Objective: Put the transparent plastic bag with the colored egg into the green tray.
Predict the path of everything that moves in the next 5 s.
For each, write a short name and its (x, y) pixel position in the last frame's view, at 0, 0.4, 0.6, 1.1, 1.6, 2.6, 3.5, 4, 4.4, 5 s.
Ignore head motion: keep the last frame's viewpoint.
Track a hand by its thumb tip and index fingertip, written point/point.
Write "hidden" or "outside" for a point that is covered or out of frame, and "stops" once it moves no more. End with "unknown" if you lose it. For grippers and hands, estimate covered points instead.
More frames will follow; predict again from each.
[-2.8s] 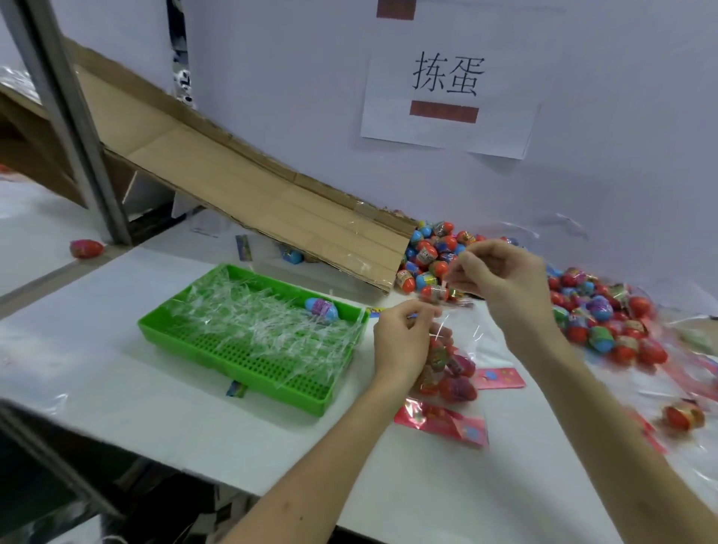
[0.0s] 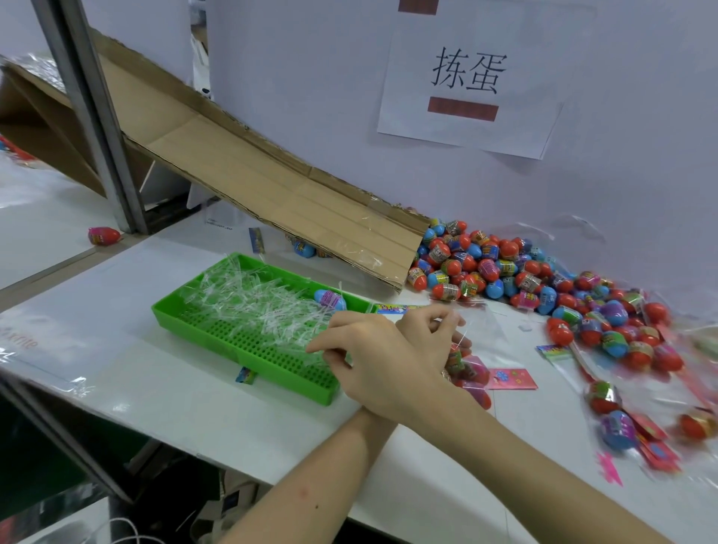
clear bag of red eggs with pink header: hidden hidden hidden (458, 365) (466, 359) (491, 349) (502, 342) (504, 349) (507, 348) (517, 347)
right hand: (330, 349)/(306, 348) (326, 358)/(299, 359) (345, 358)/(306, 348) (526, 304)/(531, 291) (488, 318)/(482, 314) (515, 307)/(505, 301) (523, 315)/(526, 314) (533, 318)/(545, 322) (540, 318)/(553, 333) (543, 327)/(555, 338)

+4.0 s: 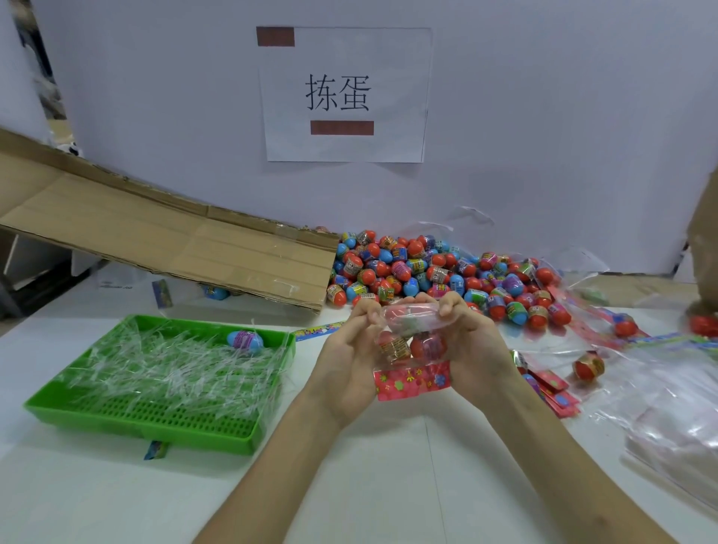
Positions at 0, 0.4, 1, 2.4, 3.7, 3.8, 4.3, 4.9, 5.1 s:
clear bag of red eggs with pink header: (411, 348) (413, 347) (420, 343) (401, 316) (403, 317) (403, 314) (413, 314) (422, 313) (427, 328)
left hand: (384, 312)/(381, 322) (378, 310)/(378, 323) (401, 332)/(380, 326) (371, 313)/(380, 283) (402, 329)/(398, 300) (401, 325)/(394, 298) (397, 314)/(405, 300) (376, 307)/(403, 299) (367, 292)/(390, 298)
right hand: (431, 312)/(438, 313) (435, 310)/(446, 322) (438, 318)/(449, 326) (420, 324)/(414, 275) (428, 302)/(417, 307) (424, 299)/(415, 307) (432, 300)/(414, 307) (434, 301)/(429, 309) (429, 299)/(432, 311)

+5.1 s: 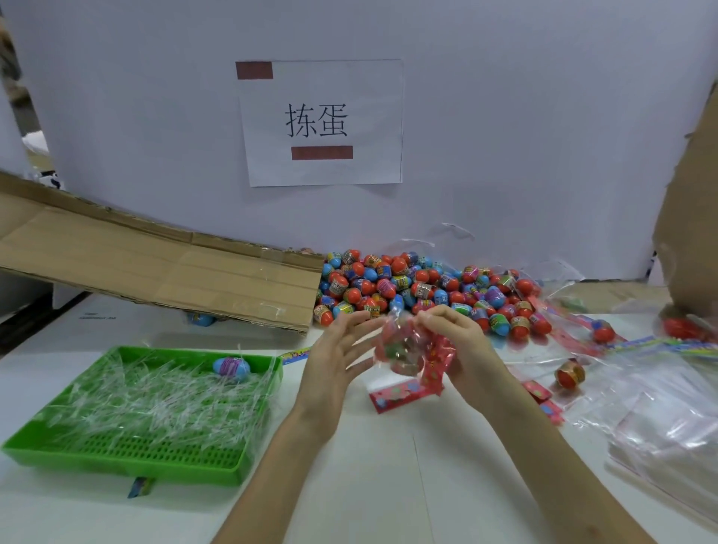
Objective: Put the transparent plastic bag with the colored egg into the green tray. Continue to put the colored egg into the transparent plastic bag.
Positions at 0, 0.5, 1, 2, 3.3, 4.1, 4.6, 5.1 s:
clear bag of red eggs with pink header: (408, 347) (385, 363) (380, 372) (600, 200) (658, 272) stops
clear plastic bag with red patterned header: (396, 381) (396, 381) (396, 381) (396, 381) (395, 388) (390, 376) (388, 345) (381, 383)
left hand: (350, 313)/(374, 317) (362, 338)/(367, 334) (362, 335)/(367, 333) (331, 323)/(352, 332) (385, 383)/(384, 381) (379, 379)/(382, 367) (343, 321)/(362, 344) (340, 350)/(352, 340)
right hand: (411, 317)/(415, 328) (395, 326)/(387, 330) (386, 332)/(384, 340) (524, 287)/(543, 273) (389, 389)/(385, 379) (391, 375)/(384, 371) (394, 347)/(386, 334) (404, 330)/(394, 327)

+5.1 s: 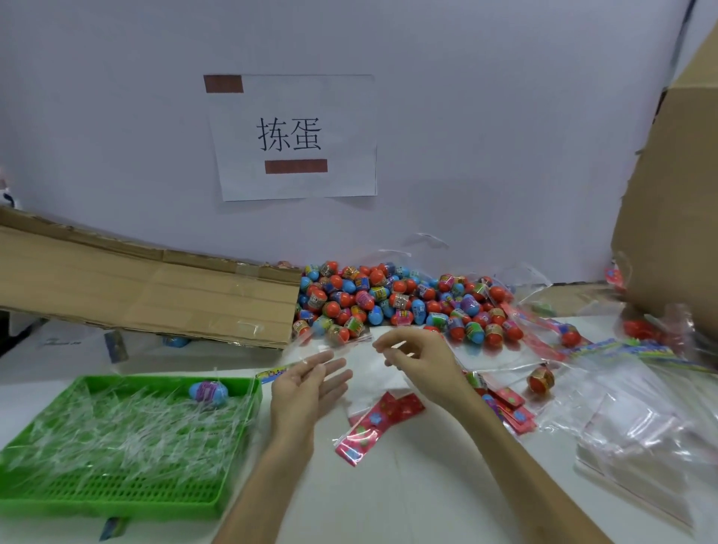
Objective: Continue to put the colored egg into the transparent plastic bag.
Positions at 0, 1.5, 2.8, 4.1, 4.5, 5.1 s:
clear plastic bag with red patterned header: (361, 404) (285, 376) (285, 377) (286, 382) (344, 366) (325, 370)
red egg with green band: hidden (374, 340) (341, 376) hidden (348, 374) (336, 376)
red egg with patterned band: hidden hidden (365, 351) (338, 386) (320, 369) (307, 364)
left hand: (320, 367)/(332, 357) (329, 370)/(332, 367) (348, 373)/(340, 367) (343, 371)/(346, 380) (343, 351)/(347, 348) (322, 337)/(332, 341)
right hand: (383, 345)/(373, 342) (376, 342)/(372, 340) (360, 352)/(358, 339) (362, 317)/(360, 297) (357, 318)/(360, 303) (364, 293)/(365, 285)

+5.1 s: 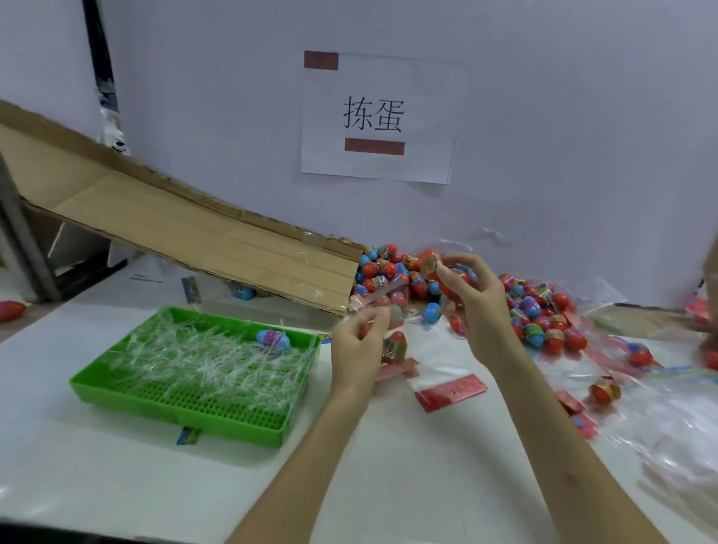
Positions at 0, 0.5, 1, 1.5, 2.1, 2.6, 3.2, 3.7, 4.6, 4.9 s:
clear plastic bag with red patterned header: (387, 337) (339, 344) (342, 345) (342, 343) (340, 343) (340, 342) (339, 339) (339, 336) (405, 339) (400, 335)
red egg with green band: (395, 345) hidden hidden hidden hidden hidden hidden hidden (426, 346) (415, 349)
red egg with patterned band: (368, 330) hidden hidden hidden hidden hidden hidden hidden (401, 359) (388, 354)
red egg with gold band: (430, 265) (412, 321) (395, 356) (421, 325) (387, 353) (388, 349) (385, 350) hidden hidden hidden
red egg with magenta band: (451, 287) (446, 318) (434, 340) (454, 322) (424, 346) (416, 334) (408, 352) (389, 355) (388, 336) (383, 331)
left hand: (386, 306)/(395, 312) (397, 339)/(381, 323) (407, 357)/(398, 339) (405, 359)/(392, 331) (403, 358)/(391, 330) (403, 350)/(392, 330) (398, 354)/(390, 324) (395, 356)/(396, 330) (399, 305)/(400, 304) (388, 305)/(397, 305)
right hand: (435, 269)/(436, 262) (416, 320)/(410, 313) (404, 354)/(409, 343) (423, 327)/(427, 319) (397, 354)/(397, 343) (414, 336)/(412, 321) (407, 345)/(415, 346) (395, 355)/(397, 354) (412, 319)/(409, 317) (406, 320)/(404, 309)

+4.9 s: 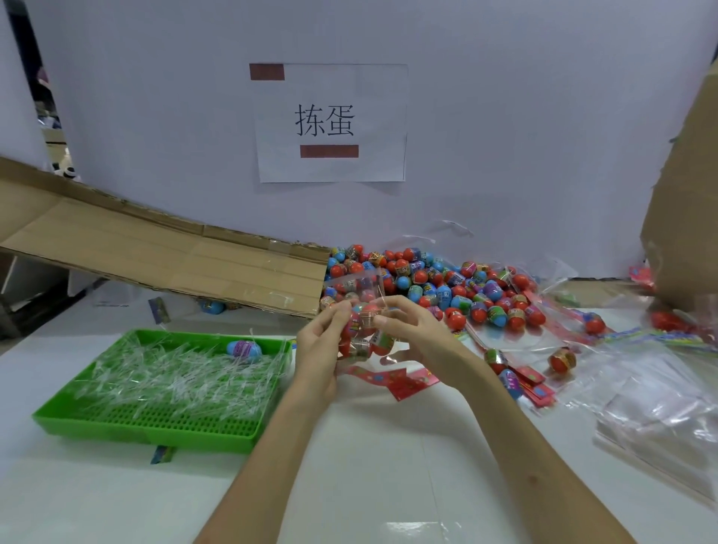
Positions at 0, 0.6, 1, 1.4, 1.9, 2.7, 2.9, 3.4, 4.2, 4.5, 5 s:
clear plastic bag with red patterned header: (366, 331) (380, 322) (382, 330) (376, 339) (373, 352) (371, 333) (380, 338) (366, 346) (356, 327) (345, 325) (356, 334)
red egg with green band: (381, 342) (397, 332) (399, 340) (393, 350) (390, 363) (393, 348) (390, 348) (382, 347) (369, 346) (359, 345) (371, 351)
red egg with patterned band: (356, 350) hidden hidden hidden (359, 365) (364, 353) (361, 353) (355, 353) (345, 352) (333, 352) (344, 358)
red egg with gold band: hidden hidden hidden hidden (385, 340) (379, 329) (374, 329) (363, 329) (343, 329) (330, 327) (345, 332)
red egg with magenta band: (349, 329) (366, 311) (370, 316) (364, 325) (359, 342) (360, 325) (365, 328) (377, 336) (360, 319) (351, 319) (365, 326)
left hand: (351, 303)/(360, 302) (381, 330)/(381, 318) (385, 330)/(382, 319) (383, 339)/(378, 320) (362, 322)/(369, 322) (347, 301)/(361, 306) (363, 305)/(383, 311) (366, 302)/(374, 319) (347, 292)/(337, 316) (316, 301)/(334, 303) (319, 300)/(337, 295)
right hand: (369, 315)/(368, 306) (381, 303)/(380, 301) (382, 305)/(379, 307) (375, 310)/(374, 313) (377, 320)/(376, 326) (385, 310)/(383, 309) (390, 304)/(385, 295) (388, 293)/(380, 293) (370, 316)/(374, 319) (379, 318)/(382, 322) (392, 308)/(392, 312)

